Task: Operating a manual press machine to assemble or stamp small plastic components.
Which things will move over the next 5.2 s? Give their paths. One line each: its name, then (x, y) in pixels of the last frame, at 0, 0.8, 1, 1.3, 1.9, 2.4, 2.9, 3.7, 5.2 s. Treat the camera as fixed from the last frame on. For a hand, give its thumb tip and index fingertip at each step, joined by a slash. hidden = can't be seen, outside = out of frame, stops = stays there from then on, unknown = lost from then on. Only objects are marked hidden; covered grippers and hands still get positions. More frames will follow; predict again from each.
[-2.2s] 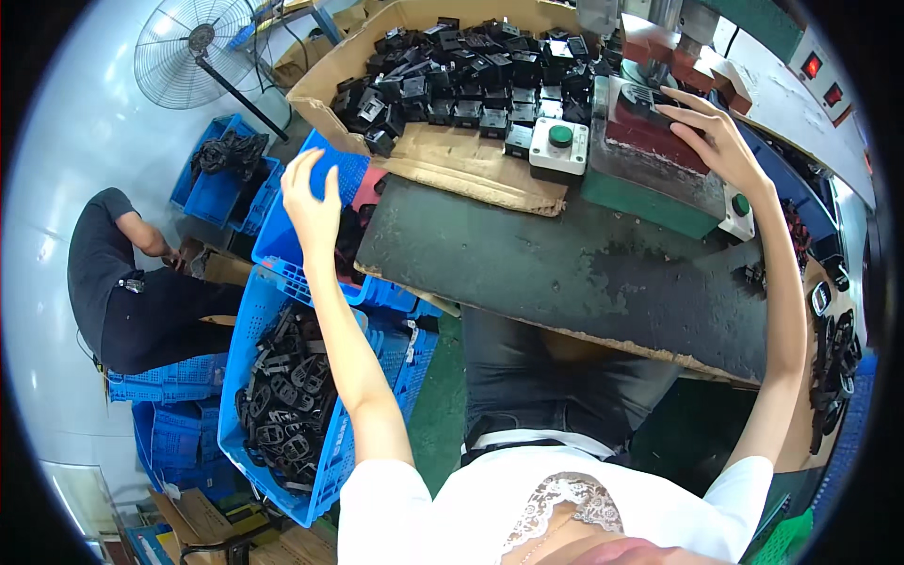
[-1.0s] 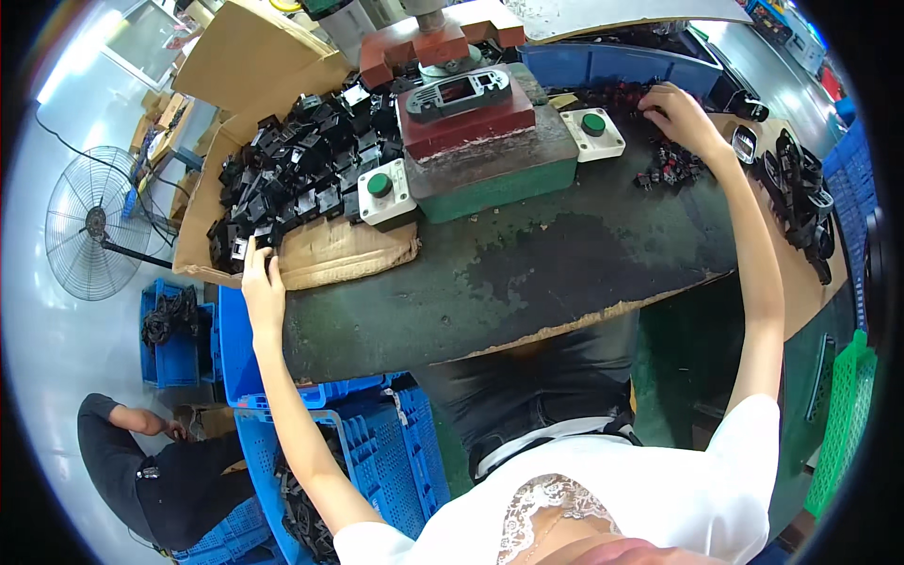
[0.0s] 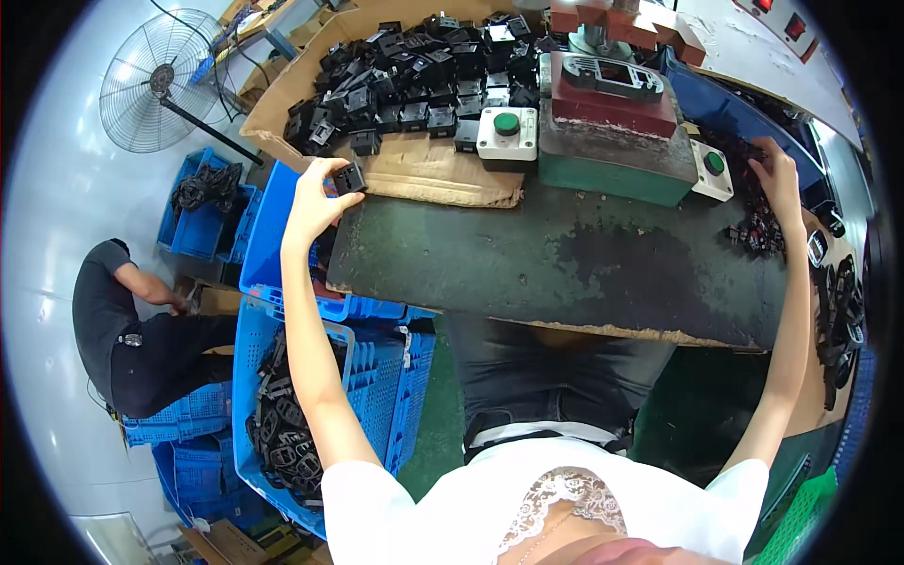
black oval plastic faceplate: (612, 76) (612, 76) (612, 76) (612, 76) (612, 76) (612, 76) (612, 76) (612, 76) (529, 107)
black square socket module: (347, 178) (579, 43) (606, 58) (614, 64) (611, 67) (611, 67) (611, 67) hidden (532, 105)
small red rocker switch: hidden (648, 62) (639, 68) (636, 69) (635, 69) (640, 70) (641, 77) (641, 77) (571, 106)
left hand: (356, 194)/(346, 166) (590, 56)/(578, 35) (621, 80)/(607, 41) (614, 81)/(609, 55) (517, 113)/(516, 96) (504, 123)/(505, 115) (508, 136)/(504, 131) (519, 124)/(505, 122) (508, 134)/(495, 81)
right hand: (754, 157)/(756, 140) (654, 73)/(652, 63) (642, 76)/(642, 69) (641, 75)/(639, 69) (646, 79)/(639, 70) (647, 79)/(639, 67) (689, 92)/(686, 73) (713, 171)/(717, 155) (818, 248)/(822, 233)

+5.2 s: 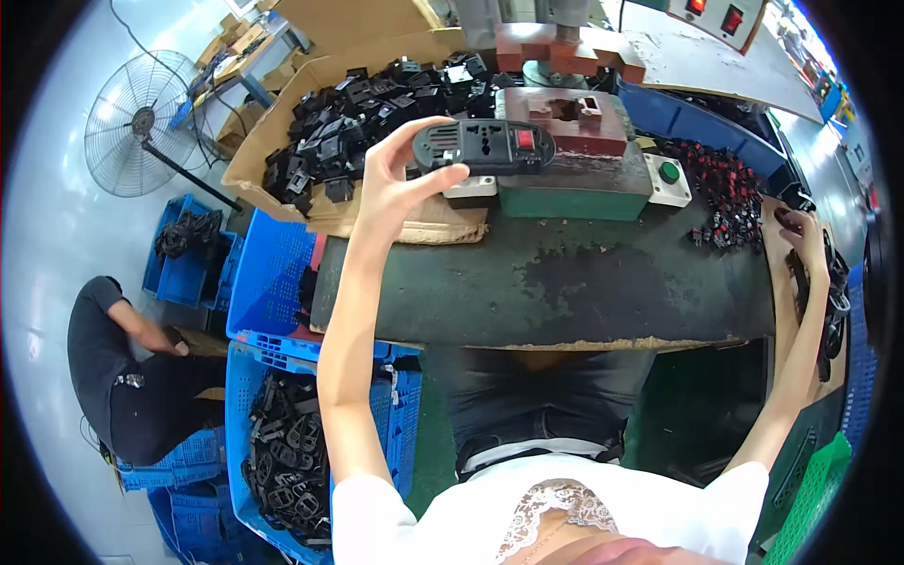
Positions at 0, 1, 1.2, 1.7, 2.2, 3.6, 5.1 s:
black oval plastic faceplate: (483, 147) (277, 230) (266, 269) hidden hidden hidden hidden
black square socket module: (486, 144) (280, 227) hidden hidden hidden hidden hidden
small red rocker switch: (524, 140) (292, 211) hidden hidden hidden hidden hidden
black oval plastic faceplate: (791, 222) (543, 165) (568, 143) (570, 90) (567, 93) (562, 105) (562, 105)
black square socket module: (339, 189) (339, 189) (339, 189) (343, 184) (344, 194) (460, 100) (563, 91)
small red rocker switch: hidden hidden hidden hidden hidden (695, 232) (591, 95)
left hand: (466, 174)/(452, 125) (285, 257)/(257, 229) (260, 275)/(239, 245) (350, 203)/(337, 167) (357, 197)/(343, 180) (473, 107)/(463, 91) (559, 109)/(556, 82)
right hand: (788, 232)/(791, 216) (566, 150)/(563, 123) (612, 128)/(605, 131) (605, 92)/(592, 97) (585, 106)/(591, 80) (690, 242)/(694, 233) (594, 100)/(589, 88)

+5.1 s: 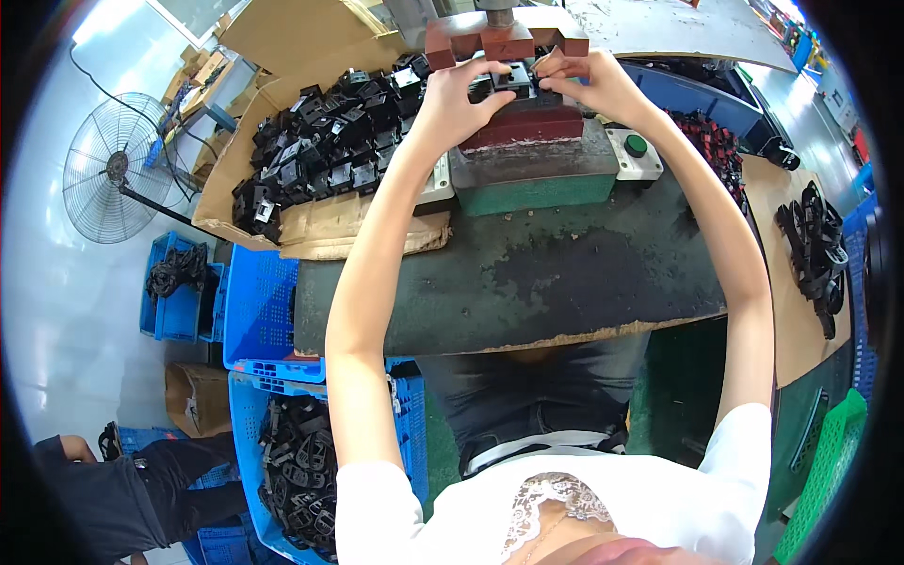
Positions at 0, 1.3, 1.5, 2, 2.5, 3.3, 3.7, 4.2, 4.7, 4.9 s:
black oval plastic faceplate: (511, 89) (511, 89) (511, 89) (511, 89) (511, 89) (506, 100) (456, 114) (382, 160) (262, 255) hidden
black square socket module: (510, 78) (511, 87) (511, 87) (511, 87) (511, 87) (505, 101) (453, 113) (380, 159) (260, 254) hidden
small red rocker switch: (540, 78) (540, 83) (540, 83) (540, 83) (540, 83) (541, 98) (489, 98) (416, 142) (274, 238) hidden
black oval plastic faceplate: hidden hidden hidden hidden (776, 151) (779, 159) (630, 103) (538, 106) (495, 123) (504, 123)
left hand: (509, 97)/(503, 70) (436, 192)/(422, 176) (447, 192)/(421, 174) (448, 190)/(420, 165) (450, 158)/(428, 107) (509, 132)/(488, 76) (464, 152)/(435, 99) (393, 191)/(362, 135) (273, 273)/(240, 247) (257, 290)/(230, 271)
right hand: (546, 82)/(539, 70) (627, 116)/(621, 102) (636, 154)/(631, 132) (635, 152)/(631, 130) (772, 168)/(780, 154) (774, 173)/(778, 135) (618, 117)/(630, 79) (484, 141)/(480, 99) (485, 141)/(476, 107) (504, 146)/(483, 109)

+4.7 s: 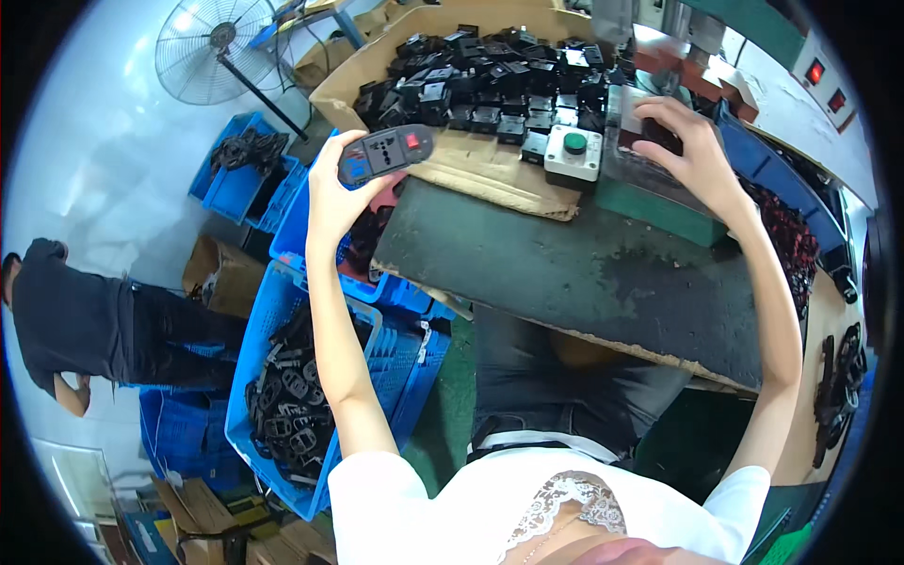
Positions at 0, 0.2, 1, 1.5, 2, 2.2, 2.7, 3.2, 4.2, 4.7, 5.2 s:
black oval plastic faceplate: (658, 137) (665, 141) (652, 118) (676, 117) stops
black square socket module: hidden hidden hidden (444, 112) (424, 152) (432, 155) (412, 172) (480, 96) (656, 102) (660, 103) (676, 114)
small red rocker switch: hidden hidden hidden hidden hidden hidden hidden hidden (778, 228) (731, 127) (696, 120)
left hand: (386, 176)/(364, 136) (351, 188)/(332, 159) (449, 100)/(428, 86) (445, 118)/(441, 88) (437, 158)/(420, 134) (430, 171)/(428, 134) (408, 188)/(408, 148) (483, 110)/(476, 80) (667, 117)/(674, 94) (663, 123)/(662, 104) (656, 120)/(664, 108)
right hand: (643, 148)/(646, 116) (655, 160)/(650, 120) (614, 127)/(600, 78) (686, 138)/(682, 101) (771, 226)/(769, 207) (783, 225)/(783, 217) (806, 229)/(810, 223) (766, 249)/(768, 232) (774, 241)/(777, 222) (734, 145)/(734, 126) (697, 128)/(697, 118)

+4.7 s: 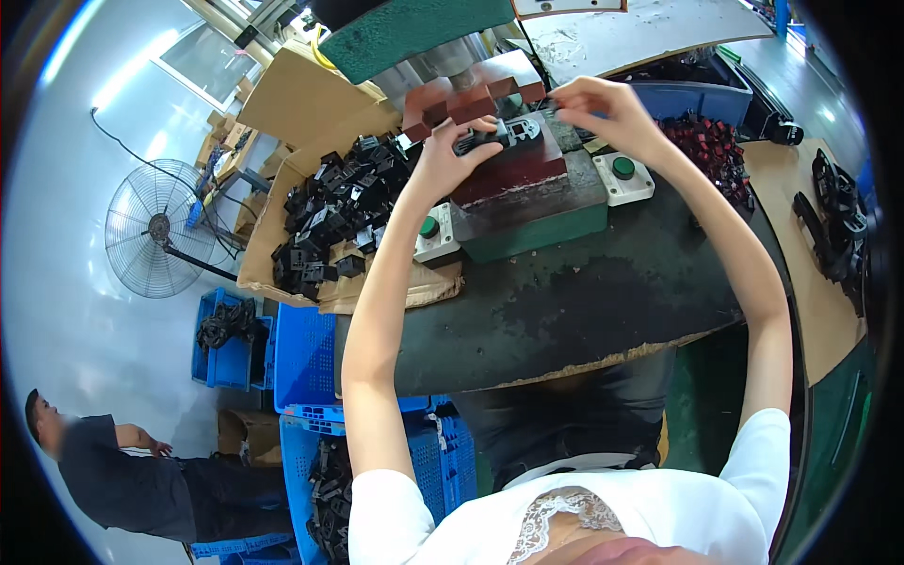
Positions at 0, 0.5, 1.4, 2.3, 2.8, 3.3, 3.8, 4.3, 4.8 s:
black oval plastic faceplate: (499, 138) (499, 138) (499, 138) (499, 138) (497, 155) (461, 207) (327, 313) hidden hidden
black square socket module: (483, 134) (496, 136) (494, 137) (494, 137) (492, 155) (458, 206) (327, 311) hidden hidden
small red rocker switch: (552, 105) (521, 124) (523, 127) (523, 127) (525, 148) (493, 199) (339, 294) hidden hidden
black oval plastic faceplate: hidden hidden (798, 228) (813, 230) (807, 170) (737, 106) (449, 178) (484, 147) (496, 142)
left hand: (496, 150)/(488, 132) (482, 156)/(484, 139) (443, 235)/(433, 226) (464, 183)/(442, 153) (502, 183)/(476, 131) (464, 232)/(443, 183) (339, 328)/(309, 309) (356, 285)/(338, 258) (354, 290)/(344, 278)
right hand: (567, 118)/(557, 100) (528, 130)/(524, 120) (632, 173)/(614, 148) (801, 241)/(802, 199) (812, 178)/(812, 147) (741, 111)/(739, 72) (500, 178)/(478, 137) (522, 147)/(517, 107) (507, 147)/(493, 116)

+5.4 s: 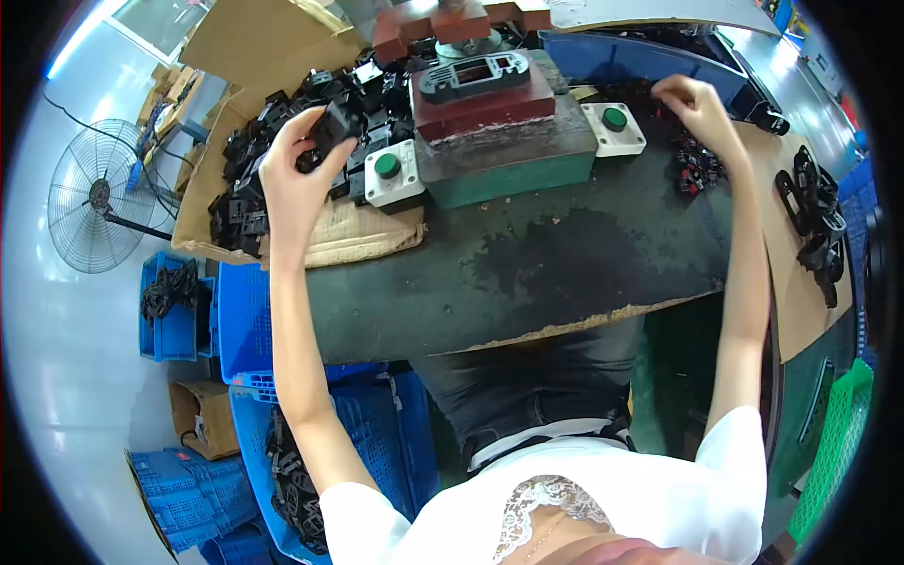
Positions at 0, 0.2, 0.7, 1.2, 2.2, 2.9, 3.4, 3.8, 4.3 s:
black square socket module: (331, 129) (378, 82) (401, 63) (424, 58) (466, 64) (473, 66) (473, 66) (473, 66) hidden
small red rocker switch: hidden hidden hidden (634, 110) (618, 65) (503, 58) (505, 60) (505, 60) hidden
left hand: (347, 143)/(324, 112) (374, 87)/(365, 73) (410, 63)/(402, 43) (440, 63)/(430, 41) (463, 80)/(471, 57) (392, 184)/(393, 165) (394, 173)/(392, 160) (401, 170)/(386, 173) (403, 169)/(384, 178)
right hand: (665, 93)/(656, 88) (655, 114)/(645, 98) (637, 126)/(626, 105) (642, 119)/(631, 101) (619, 76)/(617, 61) (511, 63)/(506, 55) (614, 98)/(615, 85) (624, 127)/(629, 115) (625, 126)/(630, 115)

